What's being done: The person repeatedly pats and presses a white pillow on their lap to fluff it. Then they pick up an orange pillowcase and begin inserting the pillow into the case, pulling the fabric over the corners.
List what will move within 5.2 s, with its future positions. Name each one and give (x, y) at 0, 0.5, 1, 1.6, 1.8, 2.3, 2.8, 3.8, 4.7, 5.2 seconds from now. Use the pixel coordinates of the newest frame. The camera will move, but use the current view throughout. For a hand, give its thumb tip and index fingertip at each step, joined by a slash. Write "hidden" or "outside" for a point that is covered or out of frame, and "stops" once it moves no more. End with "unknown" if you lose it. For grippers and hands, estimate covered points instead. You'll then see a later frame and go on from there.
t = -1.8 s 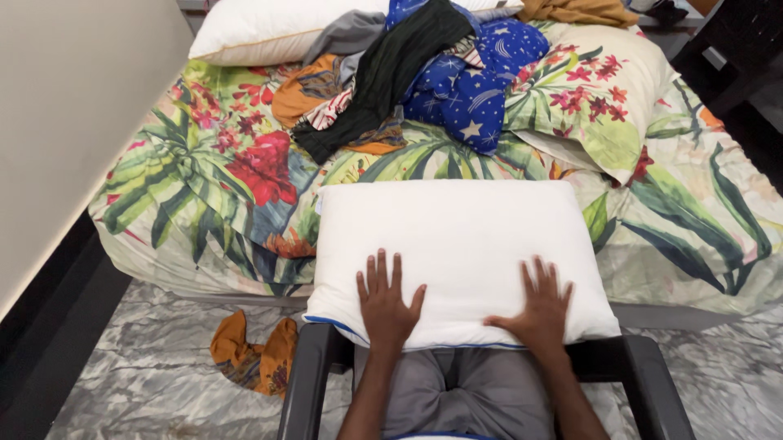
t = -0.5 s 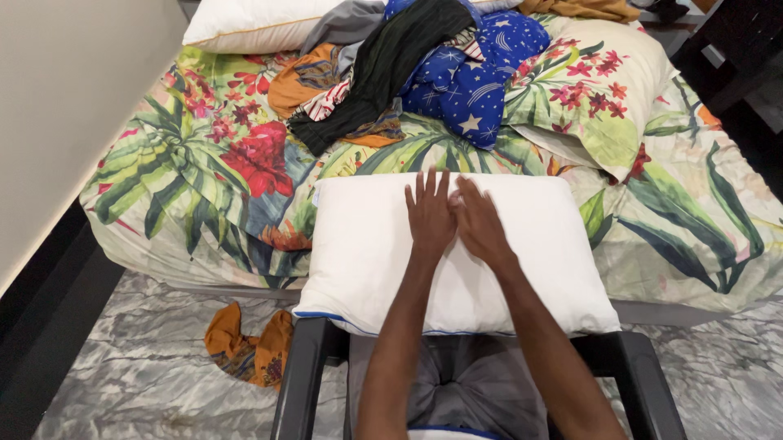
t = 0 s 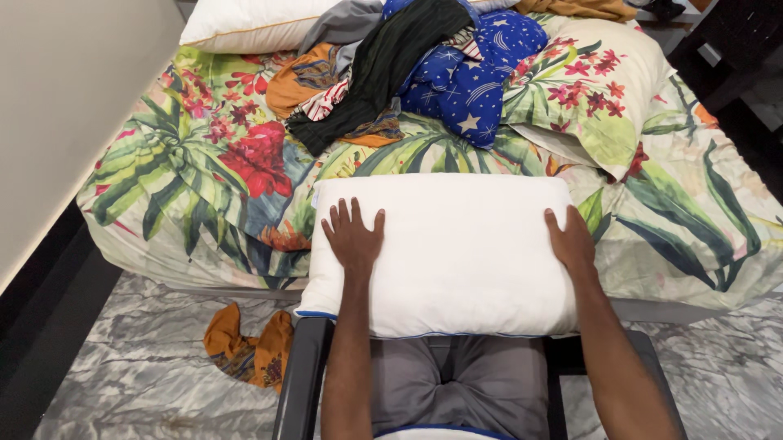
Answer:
white pillow with blue piping: (449, 253) (452, 251) (456, 259) (462, 254) (492, 226) (481, 186) (481, 188) (483, 184) (481, 213) (475, 216)
left hand: (381, 213)/(352, 199) (439, 216)/(413, 192) (374, 216)/(329, 210) (352, 217)/(333, 238) (347, 230)/(349, 232) (428, 216)/(416, 227) (464, 206)/(452, 181) (467, 225)/(458, 195) (371, 195)/(325, 216) (468, 198)/(445, 169)
right hand: (549, 211)/(571, 204) (462, 218)/(477, 194) (549, 220)/(583, 213) (557, 235)/(577, 234) (590, 178)/(626, 169) (495, 194)/(519, 170) (463, 209)/(474, 180) (457, 222)/(479, 192) (502, 254)/(492, 261) (464, 236)/(475, 212)

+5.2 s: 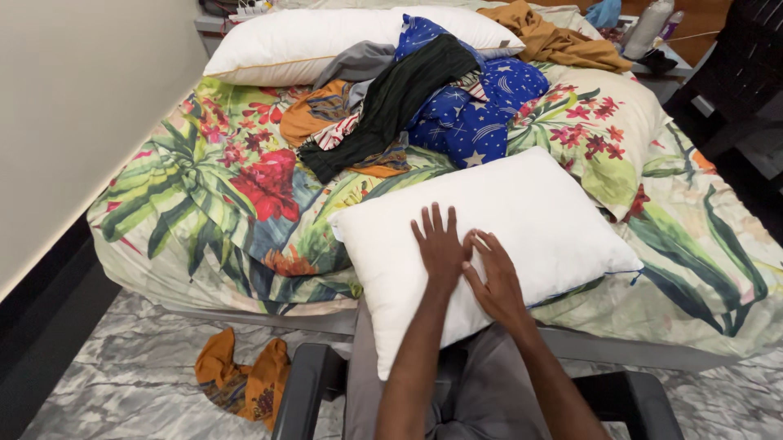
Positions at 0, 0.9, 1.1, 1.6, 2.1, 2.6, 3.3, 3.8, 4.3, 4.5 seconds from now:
white pillow with blue piping: (477, 247) (474, 245) (471, 246) (475, 249) (475, 247) (478, 247) (489, 285) (480, 282) (487, 284) (479, 285)
left hand: (470, 230)/(449, 201) (470, 250)/(449, 220) (432, 248)/(402, 222) (418, 256)/(404, 231) (463, 293)/(427, 244) (489, 312)/(479, 299) (457, 271)/(443, 273) (391, 246)/(357, 231) (455, 253)/(436, 227) (403, 251)/(380, 227)
right hand: (467, 266)/(477, 243) (479, 240)/(496, 213) (535, 245)/(563, 225) (404, 271)/(410, 240) (500, 258)/(527, 226) (509, 267)/(530, 250) (441, 267)/(442, 243) (579, 247)/(601, 254) (485, 249)/(505, 224) (554, 249)/(581, 235)

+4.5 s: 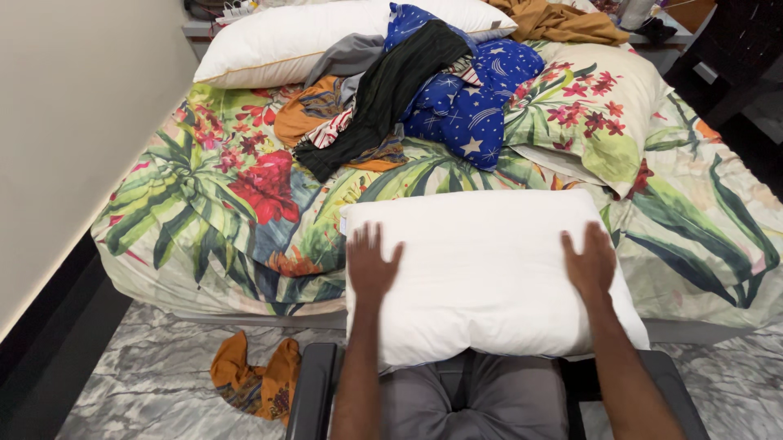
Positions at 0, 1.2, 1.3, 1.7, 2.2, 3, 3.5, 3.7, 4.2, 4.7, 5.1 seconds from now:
white pillow with blue piping: (483, 274) (491, 275) (492, 273) (491, 275) (501, 274) (507, 188) (499, 142) (481, 134) (461, 123) (461, 120) (457, 80)
left hand: (404, 245)/(379, 222) (474, 309)/(461, 268) (461, 315)/(439, 266) (412, 275)/(352, 252) (397, 245)/(376, 260) (455, 265)/(436, 260) (455, 202)/(429, 190) (448, 206)/(423, 193) (404, 204)/(393, 197) (389, 192)/(378, 181) (375, 161)/(361, 138)
right hand: (558, 233)/(585, 217) (457, 302)/(467, 267) (468, 301)/(486, 265) (566, 290)/(612, 279) (580, 304)/(598, 311) (589, 174)/(603, 162) (491, 200)/(504, 179) (461, 206)/(473, 184) (413, 207)/(419, 185) (395, 194)/(397, 175) (379, 159)/(380, 141)

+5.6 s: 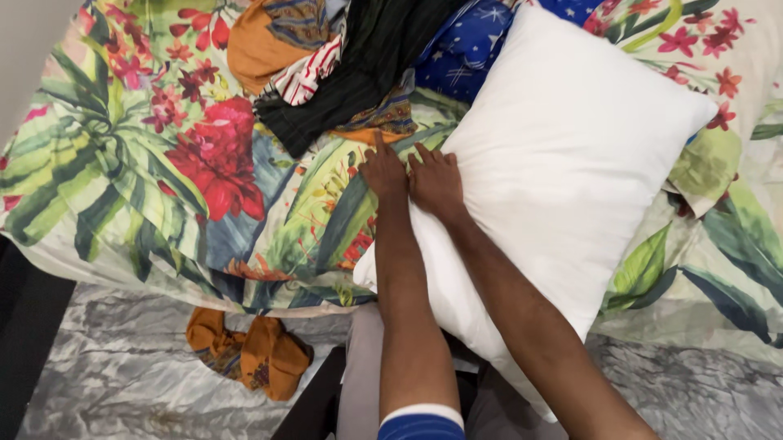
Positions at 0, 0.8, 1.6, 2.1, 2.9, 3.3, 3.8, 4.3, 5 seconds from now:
orange pillowcase with patterned band: (288, 49) (450, 124) (613, 251) (518, 314) (481, 329) (478, 322) (478, 322) (477, 333) (460, 347)
left hand: (394, 159)/(382, 145) (516, 214)/(512, 208) (458, 194)/(449, 177) (458, 199)/(445, 180) (497, 228)/(493, 231) (460, 194)/(456, 188) (440, 262)/(407, 245) (469, 257)/(468, 261) (530, 277)/(499, 237)
right hand: (411, 176)/(410, 157) (475, 129)/(502, 102) (748, 211)/(715, 193) (720, 247)/(712, 231) (568, 328)/(570, 290) (567, 296)/(573, 280) (569, 295)/(603, 237) (551, 284)/(626, 227) (569, 263)/(536, 242)

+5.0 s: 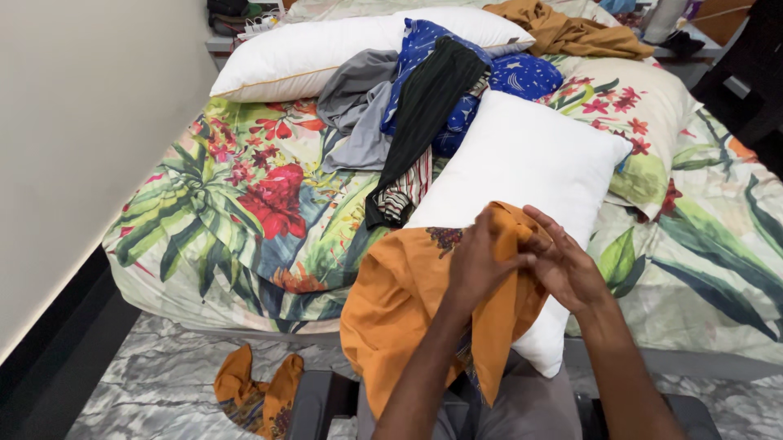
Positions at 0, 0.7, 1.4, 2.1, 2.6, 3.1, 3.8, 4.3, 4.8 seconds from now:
white pillow with blue piping: (520, 189) (520, 189) (520, 189) (520, 189) (520, 189) (520, 189) (520, 189) (520, 189) (520, 210)
orange pillowcase with patterned band: (440, 299) (429, 278) (556, 415) (502, 309) (527, 298) (486, 398) (478, 391) (485, 373) (479, 365)
left hand: (520, 247)/(490, 209) (386, 150)/(389, 136) (435, 281)/(441, 264) (451, 236)/(457, 225) (415, 233)/(418, 223) (407, 304)/(423, 319) (439, 336)/(430, 329) (422, 292)/(403, 280) (414, 282)/(389, 268)
right hand: (559, 232)/(528, 214) (463, 340)/(469, 336) (684, 244)/(651, 240) (577, 277)/(611, 240) (663, 297)/(633, 269) (588, 417)/(567, 424) (520, 406)/(512, 335) (537, 365)/(551, 351) (533, 346)/(538, 337)

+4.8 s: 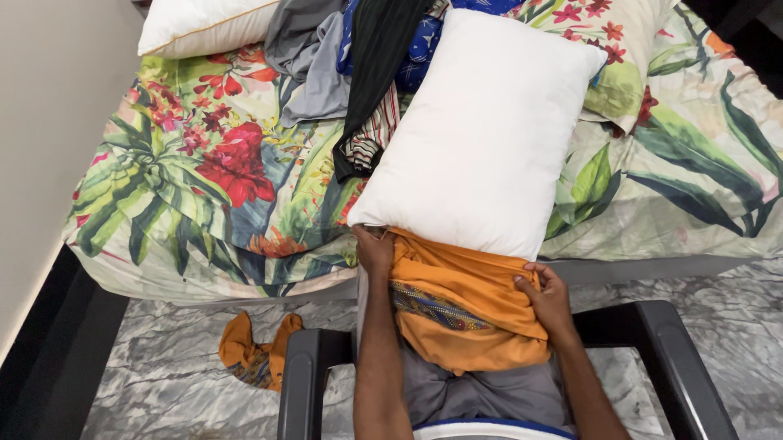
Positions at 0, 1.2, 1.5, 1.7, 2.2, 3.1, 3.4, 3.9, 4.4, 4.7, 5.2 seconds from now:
white pillow with blue piping: (482, 143) (497, 211) (494, 220) (494, 220) (494, 220) (494, 220) (494, 220) (496, 210) (485, 163) (482, 173) (483, 169)
orange pillowcase with patterned band: (465, 303) (528, 360) (558, 389) (546, 368) (539, 318) (510, 324) (510, 372) (515, 360) (492, 299) (484, 314) (508, 303)
left hand: (393, 231)/(364, 220) (433, 335)/(433, 297) (434, 381)/(438, 358) (426, 324)/(427, 291) (429, 290)/(429, 294) (566, 284)/(563, 241) (595, 383)/(582, 370) (497, 322)/(495, 320) (497, 253)/(486, 256) (469, 278)/(463, 278) (440, 265)/(433, 263)
right hand: (516, 278)/(521, 269) (637, 330)/(644, 302) (686, 360)/(677, 336) (659, 318)/(650, 296) (656, 246)/(650, 234) (599, 335)/(617, 320) (633, 359)/(659, 375) (580, 332)/(585, 321) (571, 259)/(578, 259) (554, 297)/(563, 281) (603, 250)/(612, 242)

